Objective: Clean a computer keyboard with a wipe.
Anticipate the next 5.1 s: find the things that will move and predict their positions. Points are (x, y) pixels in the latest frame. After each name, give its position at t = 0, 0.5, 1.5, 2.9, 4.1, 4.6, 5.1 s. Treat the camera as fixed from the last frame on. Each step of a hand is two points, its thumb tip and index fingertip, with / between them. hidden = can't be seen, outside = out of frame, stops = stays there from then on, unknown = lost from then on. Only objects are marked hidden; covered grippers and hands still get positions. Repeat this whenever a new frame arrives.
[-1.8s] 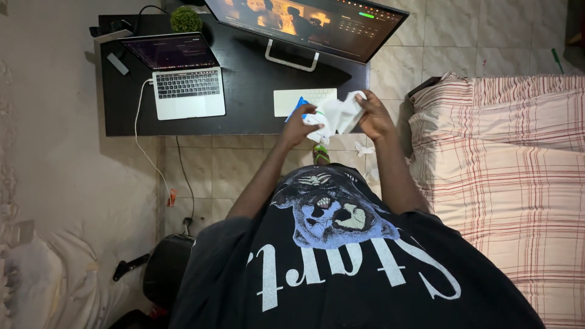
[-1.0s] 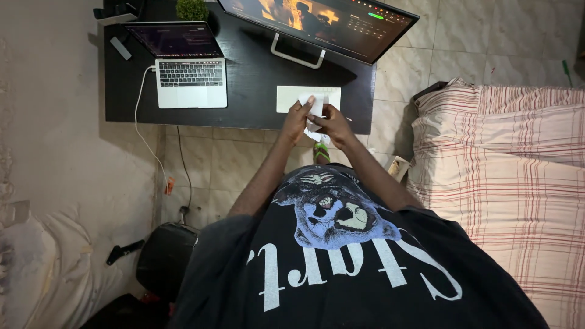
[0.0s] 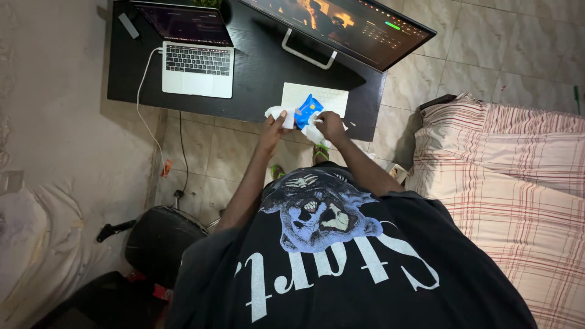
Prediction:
white wet wipe: (279, 115) (276, 126) (281, 131) (275, 133) (275, 143) (283, 144) (287, 143)
blue and white pack of wipes: (312, 119) (314, 119) (320, 112) (339, 104) (338, 104) (335, 114) (319, 131)
left hand: (283, 113)/(289, 113) (279, 123)/(284, 123) (282, 128)/(286, 129) (277, 133)/(280, 132) (276, 144)/(281, 144) (283, 141)/(288, 144) (288, 140)/(292, 143)
right hand: (313, 123)/(316, 120) (316, 141)/(317, 125) (331, 117)/(338, 105) (350, 111)/(351, 108) (345, 115)/(352, 111) (341, 122)/(358, 114) (320, 138)/(321, 138)

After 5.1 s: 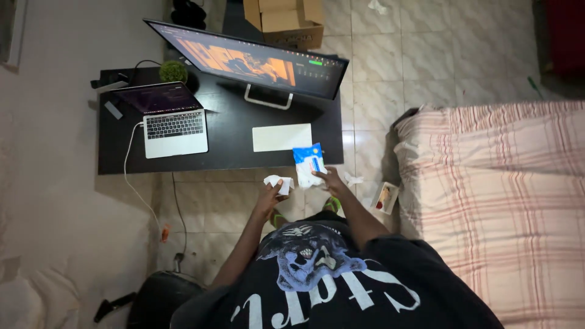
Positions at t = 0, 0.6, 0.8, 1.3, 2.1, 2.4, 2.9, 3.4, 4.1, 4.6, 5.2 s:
white wet wipe: (280, 184) (311, 128) (332, 116) (330, 77) (346, 22) outside outside outside (354, 71) (281, 80) (226, 59)
blue and white pack of wipes: (309, 165) (358, 139) (389, 111) (435, 68) outside outside outside outside stops
left hand: (280, 181)/(284, 182) (316, 146)/(315, 145) (333, 130)/(335, 124) (344, 96)/(343, 90) (364, 33)/(362, 28) outside outside outside (369, 58)/(357, 61) (305, 82)/(297, 89) (232, 82)/(229, 89)
right hand: (311, 172)/(313, 171) (373, 147)/(368, 144) (393, 122)/(386, 119) (414, 99)/(405, 96) (411, 20)/(403, 26) (396, 1)/(394, 1) (392, 14)/(395, 10) (428, 25)/(426, 22) (364, 60)/(355, 86) (286, 76)/(284, 93) (216, 44)/(219, 57)

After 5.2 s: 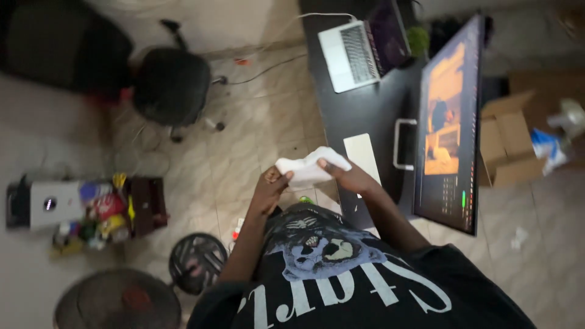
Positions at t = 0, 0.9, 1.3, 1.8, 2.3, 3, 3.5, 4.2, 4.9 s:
white wet wipe: (311, 166) (307, 120) (306, 109) (297, 87) (344, 66) (379, 34) (380, 38) (383, 45) (354, 146)
white wireless keyboard: (362, 160) (362, 160) (362, 160) (362, 160) (362, 160) (362, 160) (362, 160) (362, 160) (399, 117)
computer monitor on silver stand: (448, 126) (448, 126) (448, 126) (448, 126) (448, 126) (428, 79) (441, 75) (460, 69) (460, 69)
left hand: (290, 176)/(283, 173) (285, 99)/(293, 95) (297, 86)/(303, 82) (320, 72)/(325, 83) (365, 72)/(365, 74) (391, 67)/(394, 62) (394, 68)/(396, 64) (406, 69)/(413, 64) (346, 107)/(376, 97)
right hand: (318, 164)/(311, 158) (320, 133)/(331, 128) (331, 128)/(332, 125) (325, 164)/(324, 159) (353, 117)/(360, 114) (402, 106)/(408, 112) (409, 104)/(414, 109) (398, 96)/(403, 101) (352, 155)/(356, 154)

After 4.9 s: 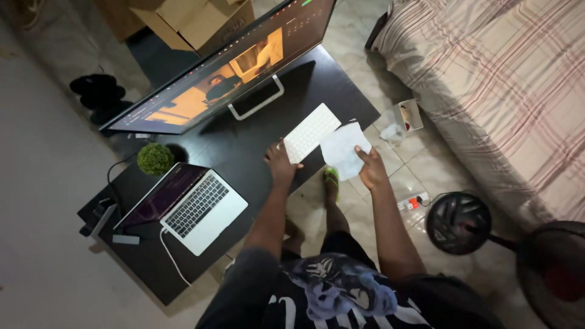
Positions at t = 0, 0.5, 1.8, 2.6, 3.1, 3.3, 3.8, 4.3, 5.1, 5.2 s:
white wet wipe: (345, 150) (372, 145) (325, 268) (328, 253) (328, 287) (334, 261) (348, 234) (339, 247) (321, 270) (323, 299)
white wireless keyboard: (310, 133) (320, 155) (311, 190) (313, 209) (297, 219) (308, 214) (325, 208) (322, 211) (328, 215) (324, 215)
left hand: (303, 167)/(282, 142) (324, 176)/(322, 163) (284, 239)/(329, 208) (281, 259)/(330, 226) (274, 274)/(315, 236) (286, 258)/(316, 233) (298, 238)/(328, 222) (293, 248)/(327, 240) (300, 241)/(343, 220) (296, 248)/(342, 228)
right hand: (356, 150)/(352, 143) (376, 153)/(374, 138) (312, 300)/(320, 251) (308, 285)/(314, 240) (328, 307)/(340, 263) (339, 284)/(340, 265) (348, 262)/(351, 253) (348, 281)/(344, 263) (333, 294)/(328, 252) (336, 314)/(322, 290)

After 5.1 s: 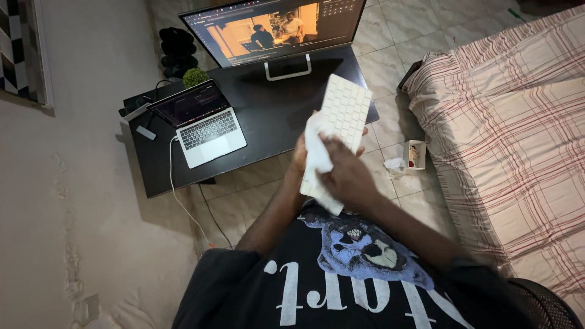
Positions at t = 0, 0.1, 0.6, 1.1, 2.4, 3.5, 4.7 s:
white wet wipe: (318, 146) (311, 166) (310, 170) (308, 165) (301, 156) (316, 142) (336, 113)
white wireless keyboard: (336, 142) (333, 137) (326, 136) (323, 131) (315, 139) (314, 132) (344, 138)
left hand: (313, 110)/(351, 110) (308, 110)/(349, 109) (301, 112)/(336, 104) (294, 109)/(332, 102) (291, 117)/(329, 118) (287, 114)/(324, 112) (330, 131)/(346, 117)
right hand: (320, 169)/(329, 136) (315, 186)/(314, 155) (314, 185)/(309, 160) (311, 178)/(307, 149) (296, 171)/(302, 146) (298, 178)/(304, 142) (331, 133)/(352, 97)

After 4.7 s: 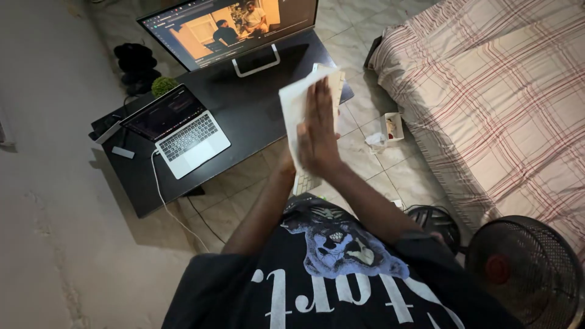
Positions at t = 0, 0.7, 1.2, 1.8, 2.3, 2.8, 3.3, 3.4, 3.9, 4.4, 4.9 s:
white wet wipe: (302, 105) (319, 120) (309, 164) (309, 145) (338, 129) (350, 121) (355, 126) (351, 126) (301, 134) (286, 164) (292, 156)
white wireless keyboard: (317, 128) (308, 137) (293, 140) (298, 140) (308, 154) (303, 127) (308, 130) (311, 139) (307, 130) (310, 138) (312, 139)
left hand: (302, 123)/(316, 107) (278, 122)/(306, 109) (262, 122)/(299, 103) (267, 118)/(302, 102) (278, 122)/(323, 116) (267, 142)/(279, 130) (262, 146)/(279, 134) (263, 146)/(282, 133) (254, 140)/(277, 118) (245, 149)/(278, 132) (242, 149)/(280, 132)
right hand: (301, 126)/(315, 87) (306, 154)/(311, 126) (308, 178)/(301, 157) (311, 169)/(305, 147) (322, 109)/(329, 91) (343, 109)/(343, 100) (356, 103)/(351, 109) (359, 99)/(354, 104) (301, 153)/(305, 126) (293, 183)/(292, 166) (291, 174)/(292, 143)

